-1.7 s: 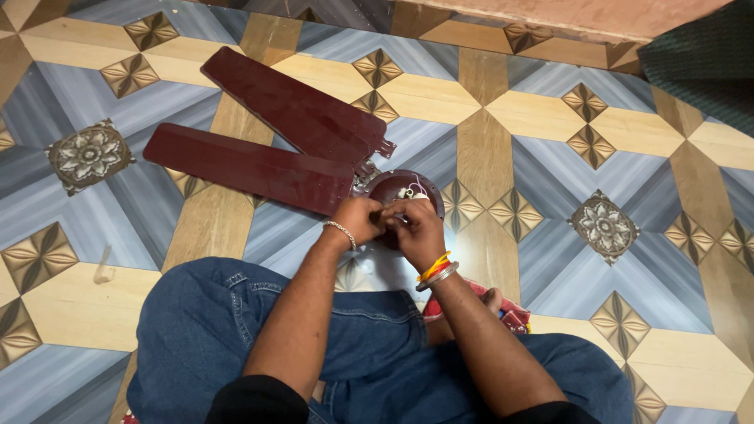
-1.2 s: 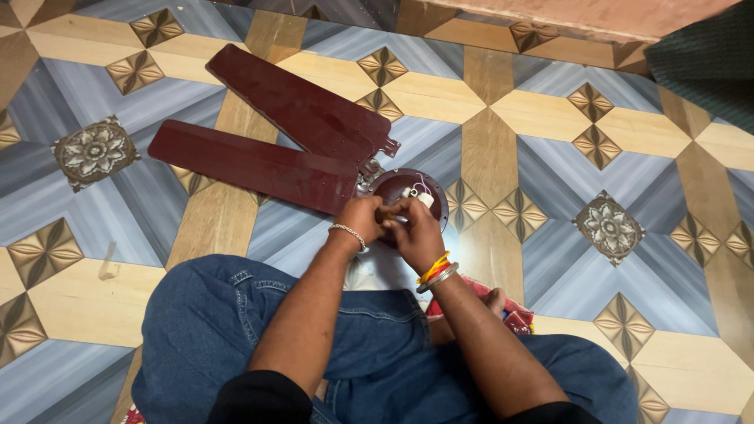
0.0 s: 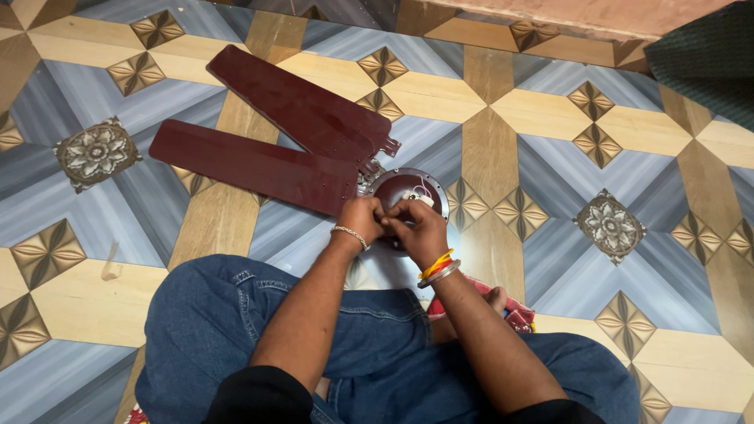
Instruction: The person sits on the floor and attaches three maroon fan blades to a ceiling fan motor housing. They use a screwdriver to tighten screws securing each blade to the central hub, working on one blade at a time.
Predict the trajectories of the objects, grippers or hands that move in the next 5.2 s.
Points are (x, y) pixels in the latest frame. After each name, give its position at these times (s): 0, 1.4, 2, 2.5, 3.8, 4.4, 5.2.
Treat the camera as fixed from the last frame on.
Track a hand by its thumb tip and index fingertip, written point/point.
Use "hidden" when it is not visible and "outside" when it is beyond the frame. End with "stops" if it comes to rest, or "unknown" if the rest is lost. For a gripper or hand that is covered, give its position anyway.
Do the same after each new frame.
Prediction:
yellow-handled screwdriver: (386, 220) (383, 223) (387, 219) (385, 222) (386, 220) (386, 223) (415, 228)
left hand: (388, 227)/(379, 217) (379, 232)/(381, 220) (384, 233)/(385, 212) (380, 225)/(378, 217) (376, 233)/(371, 225) (378, 231)/(370, 226) (357, 224)/(353, 223)
right hand: (387, 220)/(395, 211) (387, 224)/(383, 214) (392, 220)/(392, 210) (377, 226)/(392, 214) (387, 217)/(393, 204) (384, 218)/(385, 206) (420, 200)/(416, 189)

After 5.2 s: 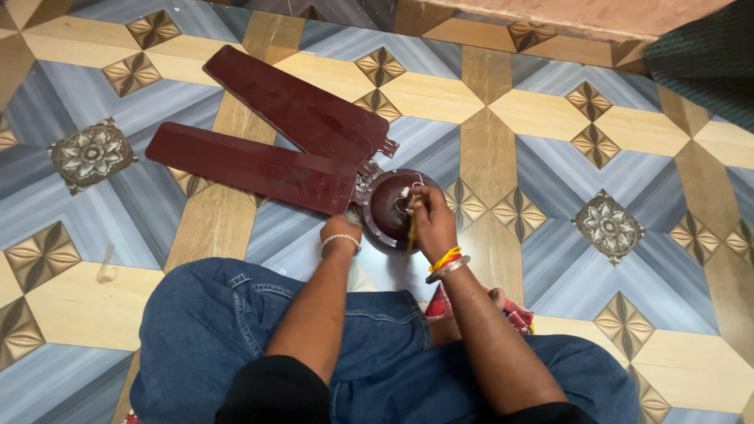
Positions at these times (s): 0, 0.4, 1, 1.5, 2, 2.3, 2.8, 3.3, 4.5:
maroon fan blade: (252, 167) (259, 161) (282, 130) stops
yellow-handled screwdriver: (412, 230) hidden hidden hidden hidden hidden (449, 261) (438, 255) (419, 229)
left hand: (353, 225)/(349, 224) (350, 233)/(340, 213) (362, 203)/(333, 180) (357, 205)/(351, 188) (355, 224)/(358, 223) (353, 222)/(353, 224) (365, 231)/(367, 223) (372, 218)/(376, 211) (393, 237)/(408, 231)
right hand: (418, 202)/(414, 190) (419, 216)/(411, 200) (417, 223)/(408, 198) (417, 221)/(409, 198) (418, 223)/(408, 200) (421, 220)/(411, 200) (438, 238)/(438, 225) (428, 237)/(432, 227) (421, 225)/(429, 210)

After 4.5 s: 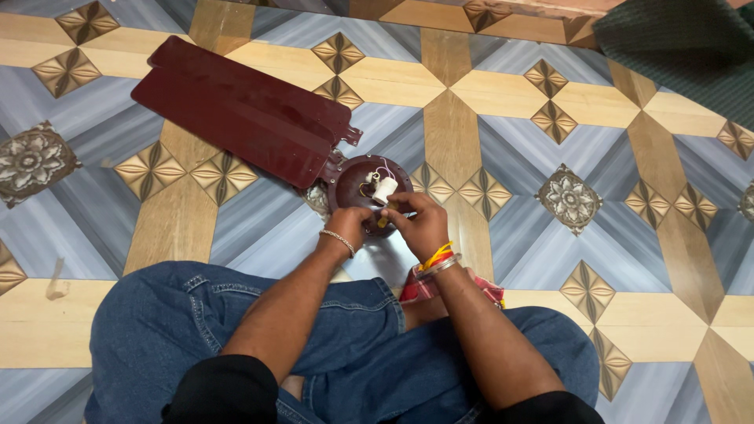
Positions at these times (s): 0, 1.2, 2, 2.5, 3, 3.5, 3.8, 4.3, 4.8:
maroon fan blade: (232, 128) (232, 128) (234, 126) (233, 130) (212, 148) (214, 138) (210, 139) (206, 162) (203, 169)
maroon fan blade: (251, 91) (251, 91) (251, 91) (251, 91) (251, 91) (260, 88) (257, 91) (250, 82) (257, 47)
left hand: (360, 228)/(375, 221) (368, 232)/(373, 219) (307, 191)/(312, 192) (301, 187)/(305, 190) (297, 198)/(300, 199) (315, 137)/(310, 131) (329, 128)/(336, 123) (324, 108)/(324, 109) (325, 38)/(328, 29)
right hand: (385, 213)/(392, 198) (392, 202)/(399, 186) (418, 213)/(424, 209) (407, 218)/(414, 214) (402, 210)/(400, 198) (400, 208)/(405, 195) (400, 209)/(404, 194) (402, 208)/(404, 193) (395, 204)/(405, 184)

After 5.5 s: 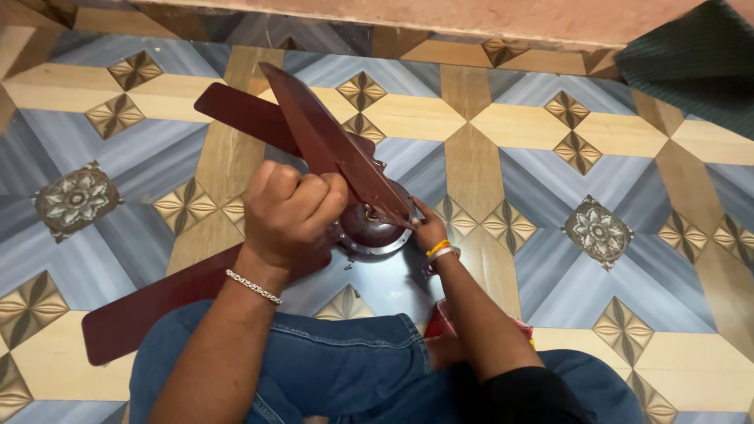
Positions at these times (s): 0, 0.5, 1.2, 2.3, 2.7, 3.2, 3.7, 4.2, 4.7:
maroon fan motor housing: (375, 221) (369, 233) (349, 206) (362, 216) stops
maroon fan blade: (194, 294) (318, 293) (279, 282) (326, 293) stops
maroon fan blade: (333, 147) (340, 157) (438, 187) (513, 257) (514, 264) (512, 267) (513, 272) stops
yellow-handled screwdriver: hidden hidden (468, 266) (457, 283) (458, 284) (456, 289) (453, 292) stops
left hand: (337, 191)/(338, 183) (354, 199)/(352, 195) (399, 236)/(405, 226) (333, 225)/(313, 215) (332, 229)/(321, 232) stops
right hand: (411, 220)/(413, 198) (395, 196)/(387, 188) (459, 204)/(449, 199) (481, 251)/(470, 267) (481, 254)/(471, 265) (479, 269)/(471, 274) (479, 269)/(472, 276) (476, 272)/(469, 279) (475, 269)/(462, 282)

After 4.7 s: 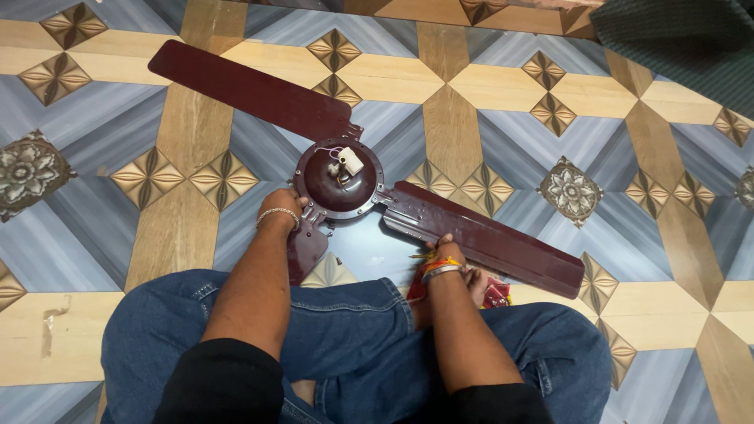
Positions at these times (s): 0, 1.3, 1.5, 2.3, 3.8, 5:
maroon fan blade: (302, 258) (302, 259) (302, 260) (303, 258) (293, 248) (289, 235)
maroon fan blade: (484, 238) (483, 242) (483, 242) (487, 239) (489, 193) (487, 204)
yellow-handled screwdriver: (424, 254) (421, 252) (421, 253) (423, 251) (440, 232) (435, 237)
left hand: (306, 199)/(299, 201) (306, 200)/(299, 200) (306, 200)/(299, 202) (306, 200)/(300, 202) (308, 195)/(298, 179) (310, 192)/(299, 177)
right hand: (449, 234)/(437, 247) (451, 235)/(437, 248) (450, 235)/(438, 248) (454, 233)/(442, 242) (462, 200)/(458, 209) (458, 207)/(453, 217)

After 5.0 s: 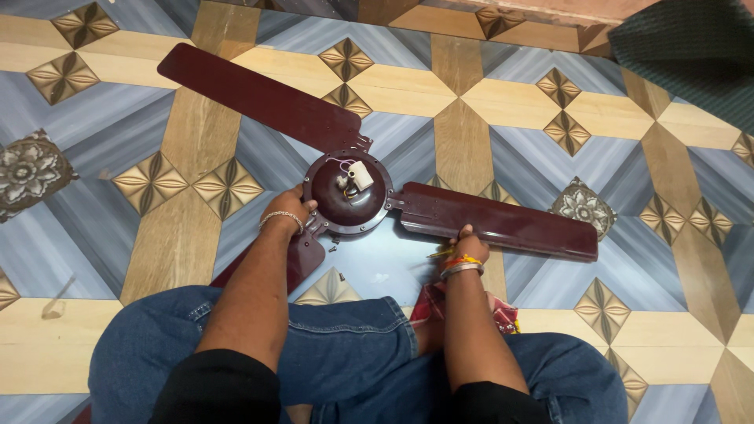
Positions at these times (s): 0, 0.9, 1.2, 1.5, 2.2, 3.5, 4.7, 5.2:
maroon fan blade: (295, 271) (297, 271) (260, 273) stops
yellow-handled screwdriver: (442, 253) (443, 260) (444, 258) (437, 254) (423, 259) (415, 202) (415, 187) (399, 191)
left hand: (315, 202)/(304, 186) (313, 202)/(291, 183) (304, 172)/(298, 163) (359, 186)/(364, 181) (395, 204)/(394, 200) (389, 203)/(386, 204) (388, 205)/(393, 198) (394, 204)/(391, 201)
right hand: (467, 224)/(462, 234) (465, 225)/(457, 236) (486, 235)/(478, 247) (430, 190)/(433, 189) (397, 213)/(401, 203) (411, 197)/(412, 193) (409, 187)/(419, 173) (398, 190)/(401, 171)

